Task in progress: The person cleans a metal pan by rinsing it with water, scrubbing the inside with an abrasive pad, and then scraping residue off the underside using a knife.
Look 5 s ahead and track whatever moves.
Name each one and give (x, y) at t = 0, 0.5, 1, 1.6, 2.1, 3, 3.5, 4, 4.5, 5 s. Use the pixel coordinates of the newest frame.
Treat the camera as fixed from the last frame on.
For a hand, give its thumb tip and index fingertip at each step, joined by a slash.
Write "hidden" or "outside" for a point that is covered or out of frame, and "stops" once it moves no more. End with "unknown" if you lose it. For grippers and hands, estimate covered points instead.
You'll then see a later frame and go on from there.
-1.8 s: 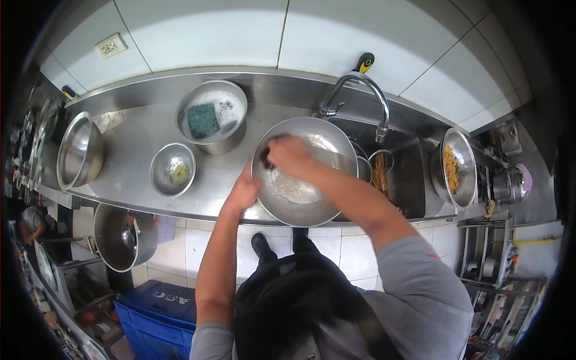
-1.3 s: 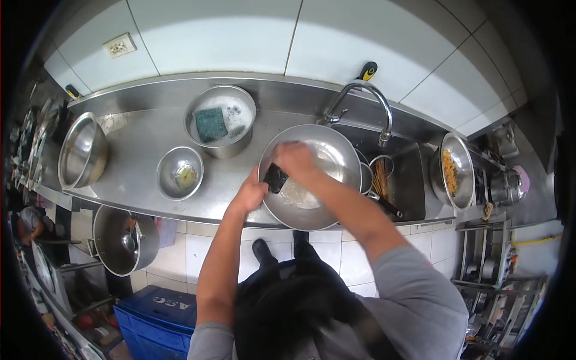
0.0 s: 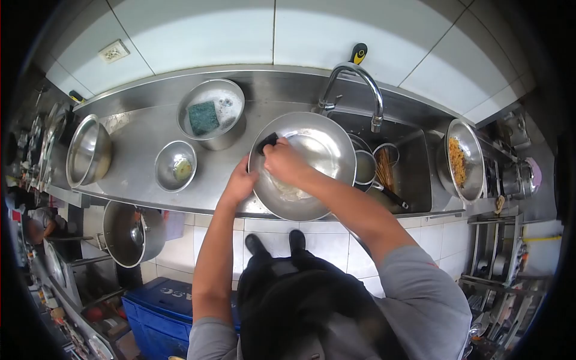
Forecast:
metal frying pan: (302, 166) (309, 167) (304, 165) (300, 165) (301, 167) (298, 168) (295, 166) (294, 165) (288, 162) (284, 164)
black abrasive pad: (267, 143) (276, 157) (273, 146) (265, 151) (274, 155) (267, 200) (269, 172) (265, 163) (272, 145) (266, 157)
left hand: (256, 174)/(255, 155) (269, 168)/(272, 152) (256, 163)/(258, 151) (252, 163)/(255, 149) (252, 166)/(256, 152) (247, 158)/(244, 149) (249, 159)/(244, 150) (249, 165)/(243, 157) (250, 179)/(246, 156) (248, 177)/(243, 154)
right hand: (269, 162)/(270, 158) (274, 165)/(274, 166) (275, 160)/(275, 154) (274, 155)/(275, 151) (270, 143)/(273, 145) (266, 195)/(268, 193) (275, 172)/(277, 168) (271, 160)/(272, 156) (274, 166)/(271, 158) (270, 166)/(267, 158)

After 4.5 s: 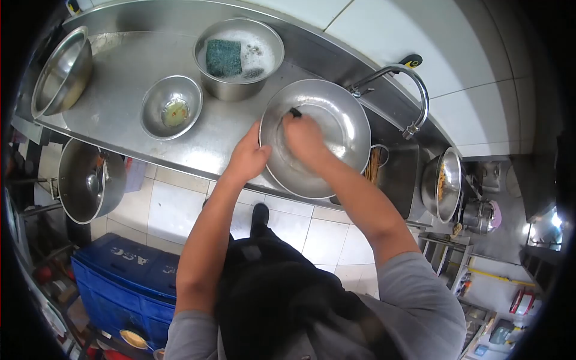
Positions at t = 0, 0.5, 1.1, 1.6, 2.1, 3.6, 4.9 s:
black abrasive pad: (293, 113) (282, 125) (281, 126) (298, 117) (308, 116) (306, 107) (289, 124)
right hand: (289, 137)/(288, 128) (284, 136)/(283, 127) (286, 132)/(286, 126) (300, 123)/(305, 112) (306, 120)/(308, 114) (305, 112)/(306, 110) (298, 127)/(298, 121)

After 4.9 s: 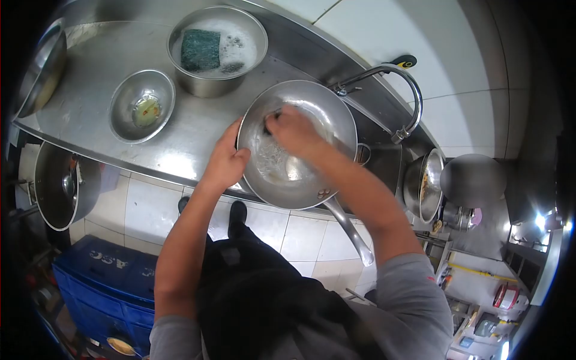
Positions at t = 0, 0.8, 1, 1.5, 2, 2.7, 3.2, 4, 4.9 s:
metal frying pan: (297, 145) (298, 149) (298, 151) (299, 153) (300, 156) (304, 159) (307, 157) (302, 154) (308, 155)
black abrasive pad: (269, 124) (284, 120) (265, 135) (263, 136) (268, 134) (300, 152) (302, 152) (305, 153) (328, 126)
left hand: (243, 149)/(245, 118) (243, 148)/(248, 119) (242, 148)/(248, 119) (241, 149)/(249, 122) (243, 151)/(248, 126) (250, 156)/(246, 129) (303, 154)/(306, 132) (312, 130)/(324, 115) (264, 125)/(265, 112)
right hand: (279, 127)/(279, 120) (281, 129)/(284, 125) (270, 137)/(270, 134) (270, 141)/(271, 139) (278, 140)/(275, 136) (298, 161)/(297, 149) (295, 170)/(298, 153) (309, 167)/(309, 163) (318, 134)/(322, 126)

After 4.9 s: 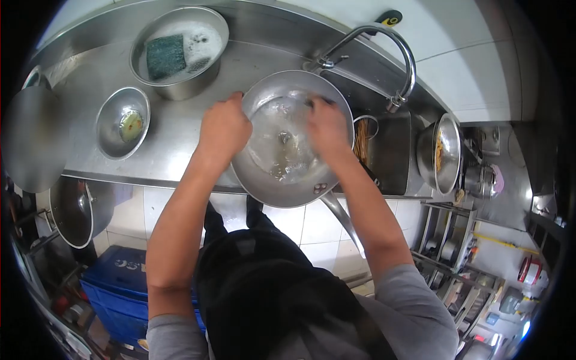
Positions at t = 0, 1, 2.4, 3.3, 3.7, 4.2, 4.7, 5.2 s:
black abrasive pad: (315, 103) (279, 137) (245, 118) (242, 136) (253, 104) (245, 131) (232, 136) (249, 98)
left hand: (238, 116)/(238, 102) (235, 122)/(230, 101) (232, 158)/(239, 123) (229, 155)/(235, 122) (228, 157)/(236, 123) (226, 158)/(233, 127) (225, 159)/(234, 133) (224, 158)/(233, 132)
right hand: (306, 113)/(309, 104) (286, 141)/(285, 137) (255, 100)/(255, 100) (235, 121)/(236, 119) (248, 100)/(249, 102) (241, 122)/(243, 126) (227, 131)/(228, 129) (248, 101)/(250, 97)

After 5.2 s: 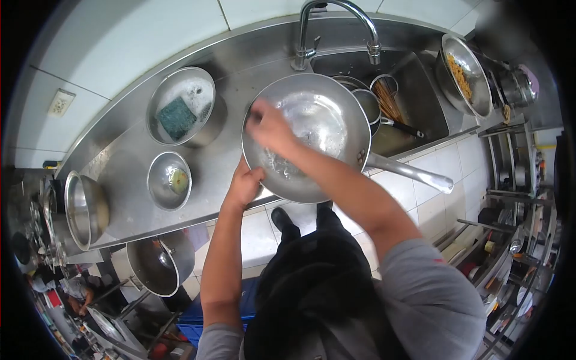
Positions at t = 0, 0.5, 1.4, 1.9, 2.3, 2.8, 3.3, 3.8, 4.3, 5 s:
metal frying pan: (306, 138) (306, 138) (292, 146) (292, 147) (292, 149) (292, 151) (289, 156) (287, 159) (290, 158) (287, 165)
black abrasive pad: (255, 117) (259, 110) (245, 157) (236, 144) (249, 121) (254, 119) (256, 150) (263, 160) (279, 175) (250, 170)
left hand: (260, 173)/(259, 149) (258, 170)/(259, 149) (254, 187)/(256, 170) (252, 187)/(255, 173) (251, 188)/(254, 172) (251, 189)/(249, 166) (248, 188)/(247, 166) (247, 190)/(244, 168) (240, 165)/(230, 138) (244, 191)/(239, 162)
right hand: (255, 120)/(255, 116) (255, 120)/(254, 115) (254, 164)/(254, 162) (241, 137)/(242, 133) (245, 144)/(246, 144) (251, 141)/(253, 138) (262, 151)/(259, 147) (277, 162)/(268, 157) (290, 180)/(289, 169) (259, 162)/(255, 159)

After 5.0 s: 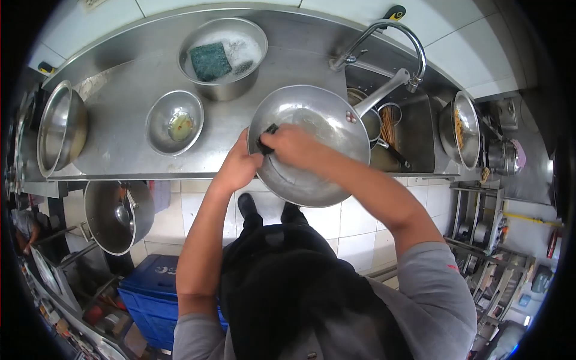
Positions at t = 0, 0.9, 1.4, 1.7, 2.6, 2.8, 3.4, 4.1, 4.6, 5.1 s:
metal frying pan: (309, 146) (306, 146) (308, 148) (305, 148) (318, 130) (326, 129) (304, 144) (308, 125) (309, 131) (323, 128)
black abrasive pad: (266, 139) (268, 130) (294, 91) (263, 165) (306, 135) (302, 126) (302, 140) (297, 129) (325, 132) (325, 133)
left hand: (259, 157)/(259, 128) (253, 155)/(258, 130) (254, 158)/(257, 129) (249, 153)/(253, 124) (271, 113)/(278, 77) (283, 108)/(292, 75) (250, 119)/(254, 94) (263, 110)/(266, 84) (261, 110)/(262, 85) (284, 97)/(293, 74)
right hand: (279, 134)/(275, 131) (277, 137)/(276, 134) (281, 101)/(285, 94) (275, 166)/(268, 158) (309, 145)/(304, 127) (303, 140)/(297, 127) (304, 142)/(306, 141) (306, 134)/(304, 131) (323, 135)/(323, 128) (321, 137)/(321, 123)

